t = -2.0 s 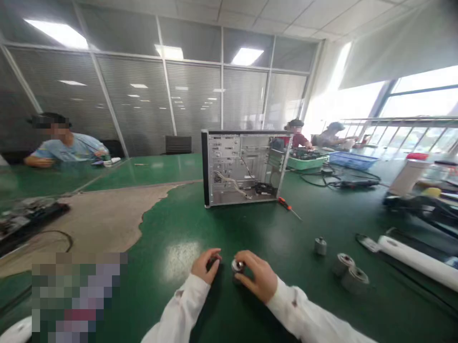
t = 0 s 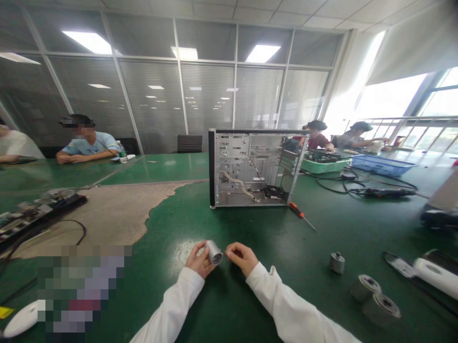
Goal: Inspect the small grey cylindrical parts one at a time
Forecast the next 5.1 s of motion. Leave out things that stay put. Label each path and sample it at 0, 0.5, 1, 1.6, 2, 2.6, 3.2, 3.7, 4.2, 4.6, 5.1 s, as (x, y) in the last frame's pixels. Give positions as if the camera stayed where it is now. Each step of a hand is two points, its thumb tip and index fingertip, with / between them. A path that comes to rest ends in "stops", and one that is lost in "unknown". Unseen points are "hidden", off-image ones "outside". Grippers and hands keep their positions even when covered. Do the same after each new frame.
grey metal cylindrical part: (214, 252) (210, 252) (218, 258) (221, 259) (213, 252) (206, 248) (215, 254) (217, 255) (218, 257) (220, 255) (221, 254)
left hand: (211, 246)/(206, 243) (207, 245)/(208, 244) (215, 249)/(214, 251) (217, 256)/(220, 253) (206, 244)/(220, 254) (199, 242)/(217, 251) (222, 261)/(209, 246) (221, 268)/(214, 246) (222, 267)/(215, 242) stops
right hand: (227, 253)/(229, 257) (226, 254)/(223, 249) (222, 269)/(221, 243) (223, 265)/(222, 246) (229, 251)/(225, 244) (227, 252)/(223, 247) (227, 253)/(223, 247) (221, 271)/(221, 243) (222, 272)/(220, 245) (222, 271)/(223, 243) (220, 273)/(226, 243)

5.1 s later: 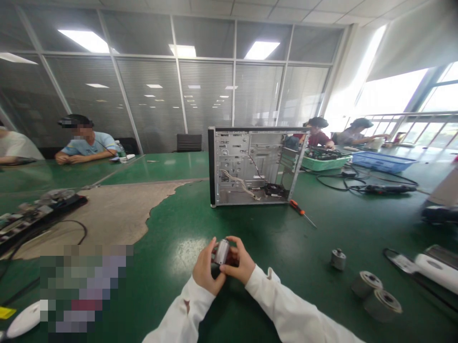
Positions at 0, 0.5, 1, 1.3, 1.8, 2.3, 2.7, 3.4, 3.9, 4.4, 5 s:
grey metal cylindrical part: (222, 252) (223, 252) (223, 253) (222, 252) (223, 250) (231, 243) (234, 239) (233, 239) (226, 250) (223, 256) (222, 258)
right hand: (221, 272)/(227, 242) (223, 269)/(230, 242) (225, 270)/(230, 237) (224, 270)/(227, 238) (223, 266)/(229, 240) (236, 240)/(229, 244) (244, 232)/(229, 245) (240, 237)/(230, 243) (225, 262)/(231, 240) (227, 275)/(224, 245) (226, 276)/(222, 244)

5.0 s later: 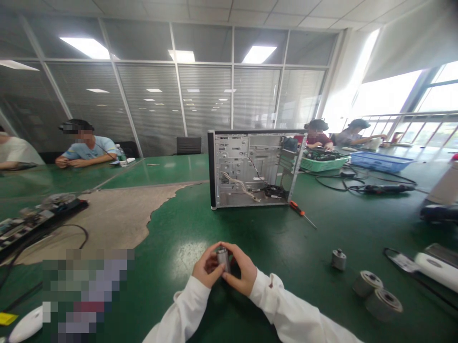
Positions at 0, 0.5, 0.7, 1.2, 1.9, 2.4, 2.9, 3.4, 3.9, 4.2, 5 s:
grey metal cylindrical part: (223, 259) (212, 251) (206, 250) (212, 261) (218, 256) (218, 255) (220, 257) (221, 258) (215, 254) stops
left hand: (223, 265)/(219, 245) (208, 249)/(207, 241) (203, 249)/(209, 245) (212, 253)/(216, 244) (225, 265)/(218, 245) (225, 263)/(221, 248) (225, 264)/(224, 251) (226, 263)/(225, 251) (220, 261)/(215, 248) (216, 260)/(211, 246) (206, 265)/(210, 246)
right hand: (227, 277)/(223, 245) (230, 256)/(231, 238) (229, 257)/(229, 240) (230, 257)/(229, 242) (230, 257)/(229, 243) (231, 254)/(228, 245) (229, 261)/(224, 252) (228, 261)/(223, 255) (235, 256)/(232, 254) (238, 255)/(234, 249) (244, 247)/(239, 241)

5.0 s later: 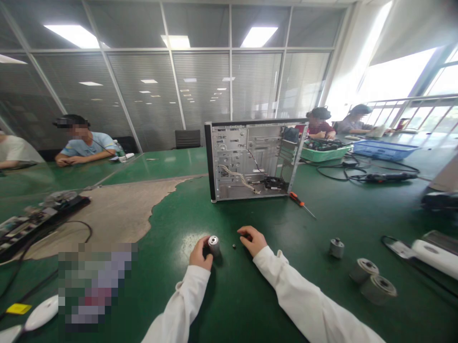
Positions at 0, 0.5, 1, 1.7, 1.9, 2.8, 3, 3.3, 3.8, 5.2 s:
grey metal cylindrical part: (214, 245) (215, 246) (215, 246) (227, 253) (233, 258) (323, 283) (350, 291) (396, 305) stops
left hand: (207, 256)/(210, 238) (207, 256)/(210, 239) (206, 255)/(210, 240) (210, 259)/(221, 256) stops
right hand: (243, 238)/(238, 233) (244, 239)/(238, 233) (243, 242)/(235, 235) (228, 261)/(224, 241) (234, 267)/(230, 245) unknown

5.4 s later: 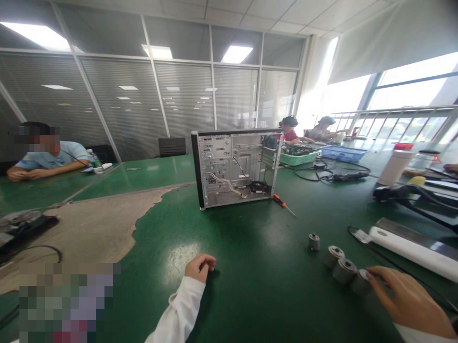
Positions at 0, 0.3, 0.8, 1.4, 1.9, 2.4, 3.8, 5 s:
grey metal cylindrical part: (361, 283) (361, 283) (361, 283) (361, 283) (361, 283) hidden (212, 256) (208, 251)
left hand: (206, 265)/(215, 263) (206, 265)/(215, 263) (207, 265)/(215, 263) (206, 265)/(215, 264) (206, 266)/(215, 264) (206, 265)/(215, 263) (213, 261)/(213, 249) (208, 258)/(202, 247)

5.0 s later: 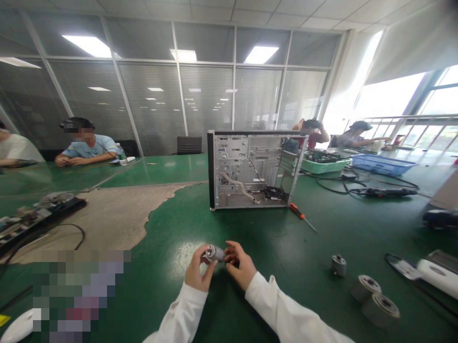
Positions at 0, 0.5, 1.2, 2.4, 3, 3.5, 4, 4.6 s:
grey metal cylindrical part: (215, 253) (210, 250) (203, 251) (221, 258) (224, 252) (229, 244) (228, 246) (220, 258)
left hand: (213, 261)/(208, 249) (208, 254)/(200, 244) (202, 249)/(208, 251) (217, 254)/(218, 254) (217, 258)/(217, 248) (217, 258)/(215, 248) (217, 259)/(216, 250) (214, 251)/(215, 250)
right hand: (231, 266)/(226, 244) (230, 267)/(226, 246) (228, 267)/(225, 247) (224, 266)/(223, 248) (229, 258)/(226, 245) (238, 240)/(227, 245) (234, 246)/(230, 244) (222, 276)/(224, 246)

